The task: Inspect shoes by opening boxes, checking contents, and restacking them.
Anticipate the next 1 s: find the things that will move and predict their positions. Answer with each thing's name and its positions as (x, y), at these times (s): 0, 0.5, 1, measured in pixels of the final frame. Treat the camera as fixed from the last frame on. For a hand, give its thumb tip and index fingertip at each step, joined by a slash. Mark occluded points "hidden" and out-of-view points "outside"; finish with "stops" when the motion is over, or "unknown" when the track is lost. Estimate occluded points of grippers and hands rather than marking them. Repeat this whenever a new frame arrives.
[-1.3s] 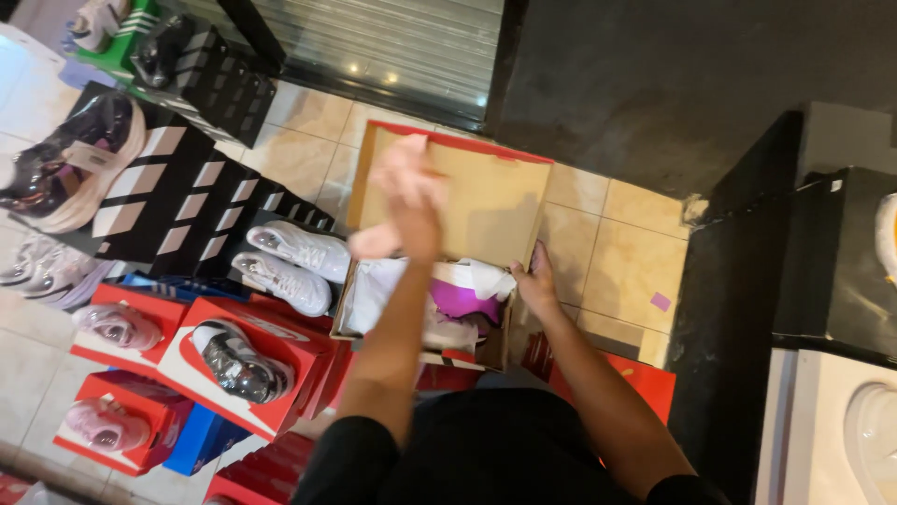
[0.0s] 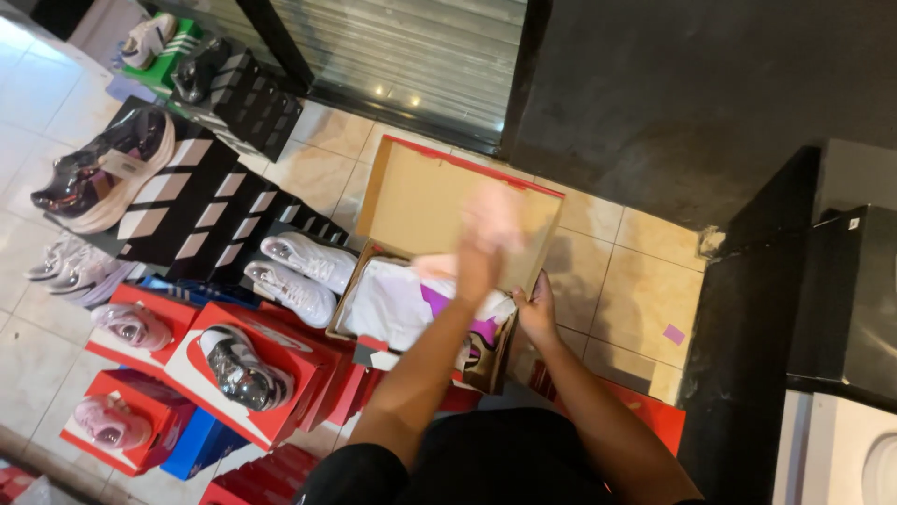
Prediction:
pink cloth: (488, 224) (397, 217) (304, 322)
red shoebox with purple shoes: (443, 267) (441, 278) (453, 288)
left hand: (483, 245)/(492, 226) (401, 244)/(402, 232) (302, 307)/(302, 344)
right hand: (514, 287)/(527, 263) (512, 293)/(526, 271) (553, 324)/(549, 309)

